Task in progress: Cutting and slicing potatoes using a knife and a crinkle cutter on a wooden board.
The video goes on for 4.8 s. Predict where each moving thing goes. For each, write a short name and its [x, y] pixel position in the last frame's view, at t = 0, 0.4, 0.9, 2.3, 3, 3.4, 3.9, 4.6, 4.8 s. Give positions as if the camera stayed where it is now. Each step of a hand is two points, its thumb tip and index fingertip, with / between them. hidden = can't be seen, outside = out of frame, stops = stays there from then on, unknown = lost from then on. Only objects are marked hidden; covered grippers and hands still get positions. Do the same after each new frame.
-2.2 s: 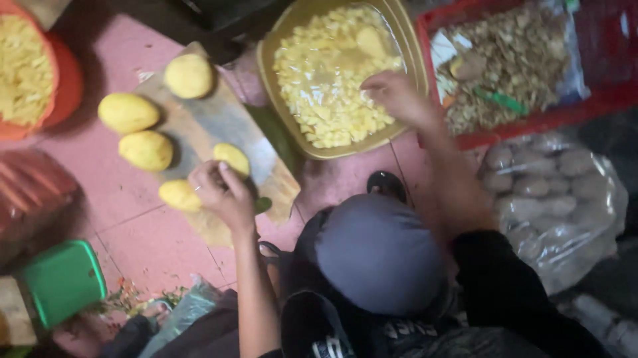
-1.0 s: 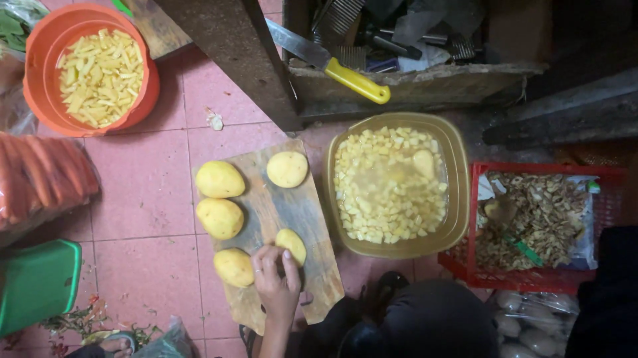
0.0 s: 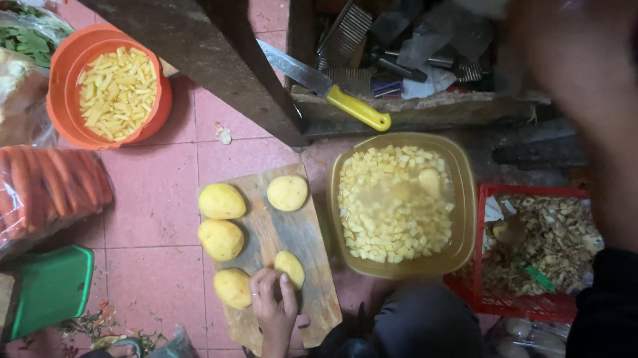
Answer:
crinkle cutter with wooden handle: [350, 82] [350, 82] [333, 63] hidden outside outside outside outside outside
peeled potato slice: [289, 268] [289, 268] [289, 268] [289, 268] [289, 268] [279, 277] [269, 295] [236, 331] [236, 331]
left hand: [283, 276]/[278, 273] [274, 279]/[268, 276] [274, 277]/[268, 273] [271, 339]/[268, 294] [265, 300]/[257, 287] [285, 287]/[270, 277] [280, 290]/[269, 283] [264, 311]/[262, 293] outside/[249, 339]

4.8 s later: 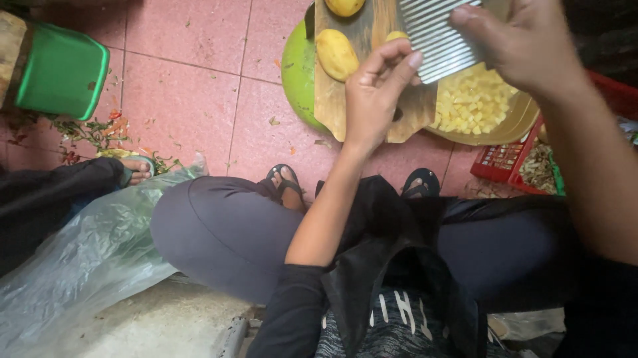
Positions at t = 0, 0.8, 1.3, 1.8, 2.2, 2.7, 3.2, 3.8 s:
crinkle cutter with wooden handle: [442, 36] [442, 52] [434, 32] [436, 19] [415, 22] [410, 3] [417, 3] [424, 16]
left hand: [414, 61]/[414, 45] [392, 61]/[402, 53] [380, 52]/[387, 47] [388, 65]/[383, 50] [391, 63]/[387, 51] [391, 56]/[389, 51] [392, 52]/[390, 42] [387, 40]/[391, 50]
right hand: [456, 12]/[458, 6] [499, 29]/[481, 25] [433, 44]/outside [432, 21]/[442, 9] [419, 24]/[436, 7] [409, 28]/outside [415, 25]/outside [417, 28]/outside

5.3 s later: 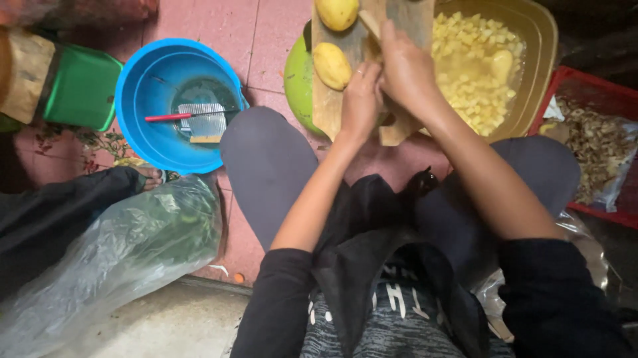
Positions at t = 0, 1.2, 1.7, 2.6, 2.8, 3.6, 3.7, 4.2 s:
crinkle cutter with wooden handle: [372, 32] [431, 39] [396, 25] [397, 37] [414, 44] [417, 48] [417, 48] [416, 24]
peeled potato slice: hidden [401, 71] [400, 69] [393, 62] [392, 61] [392, 66] [393, 67] [396, 76]
left hand: [382, 78]/[385, 66] [389, 86]/[389, 58] [392, 81]/[393, 59] [390, 75]/[388, 62] [386, 72]/[386, 61] [396, 82]/[388, 53] [397, 82]/[387, 53] [398, 91]/[391, 60]
right hand: [388, 61]/[392, 31] [434, 44]/[452, 16] [415, 49]/[418, 21] [409, 49]/[411, 12] [411, 42]/[416, 26] [422, 55]/[436, 16] [421, 56]/[434, 24] [430, 55]/[437, 27]

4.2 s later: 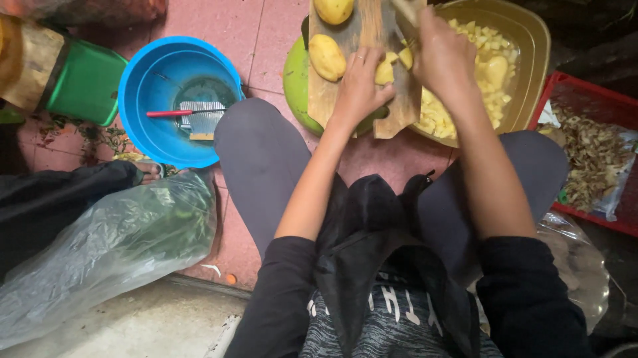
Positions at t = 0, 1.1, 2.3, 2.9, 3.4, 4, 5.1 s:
crinkle cutter with wooden handle: [404, 18] [528, 34] [376, 35] [404, 45] [374, 36] [428, 30] [489, 5]
peeled potato slice: [386, 70] [416, 50] hidden [384, 71] hidden hidden [404, 54]
left hand: [389, 84]/[381, 53] [412, 59]/[412, 33] [376, 82]/[377, 67] [381, 82]/[379, 69] [380, 81]/[382, 70] [378, 83]/[379, 66] [387, 45]/[382, 42]
right hand: [418, 48]/[424, 22] [544, 22]/[555, 10] [389, 61]/[397, 32] [409, 50]/[424, 18] [393, 59]/[399, 42] [429, 44]/[441, 22] [488, 27]/outside

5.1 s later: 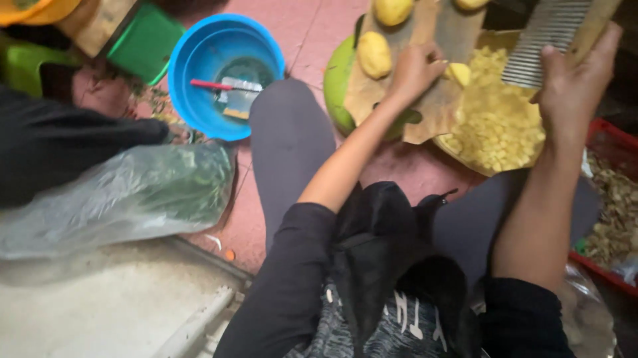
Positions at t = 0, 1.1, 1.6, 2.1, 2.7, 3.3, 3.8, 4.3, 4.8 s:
crinkle cutter with wooden handle: [556, 40] [563, 65] [569, 70] [569, 76] [475, 63] [456, 35] [473, 50] [507, 68] [484, 61]
pre-sliced peeled potato: [375, 55] [385, 62] [387, 56] stops
peeled potato slice: hidden hidden hidden [380, 91] [436, 80] [437, 67] [438, 68] [442, 87] [448, 88]
left hand: [444, 62]/[439, 59] [380, 84]/[400, 40] [392, 82]/[384, 27] [389, 100]/[378, 75] [428, 92]/[433, 75] [437, 81]/[436, 70] [436, 79]/[433, 63] [436, 102]/[442, 71] [440, 100]/[444, 78]
right hand: [550, 61]/[582, 29] [582, 58]/[614, 37] [585, 59]/[613, 44] [584, 61]/[613, 49] [482, 62]/[512, 33] [453, 59]/[475, 27] [487, 44]/[496, 37] [511, 67]/[538, 36] [483, 70]/[505, 46]

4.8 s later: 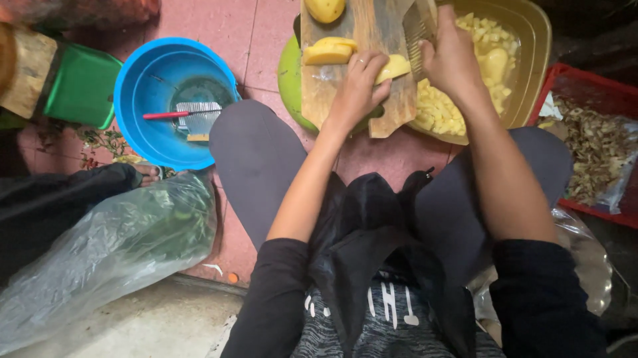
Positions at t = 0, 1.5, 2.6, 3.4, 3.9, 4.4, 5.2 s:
crinkle cutter with wooden handle: [421, 32] [399, 16] [393, 38] [407, 44] [377, 30] [393, 54] [481, 2]
pre-sliced peeled potato: [329, 52] [329, 52] [329, 52] [329, 52] [329, 52] [337, 50] [346, 55]
peeled potato slice: [393, 68] [387, 61] [377, 65] [379, 69] hidden hidden hidden
left hand: [388, 82]/[385, 59] [384, 80]/[381, 58] [376, 79]/[374, 61] [380, 80]/[376, 56] [375, 80]/[375, 61] [324, 66]/[320, 31] [348, 60]/[343, 49]
right hand: [422, 42]/[437, 12] [407, 36]/[421, 1] [399, 36]/[411, 18] [410, 37]/[424, 14] [383, 53]/[390, 21] [400, 61]/[406, 35] [478, 14]/outside

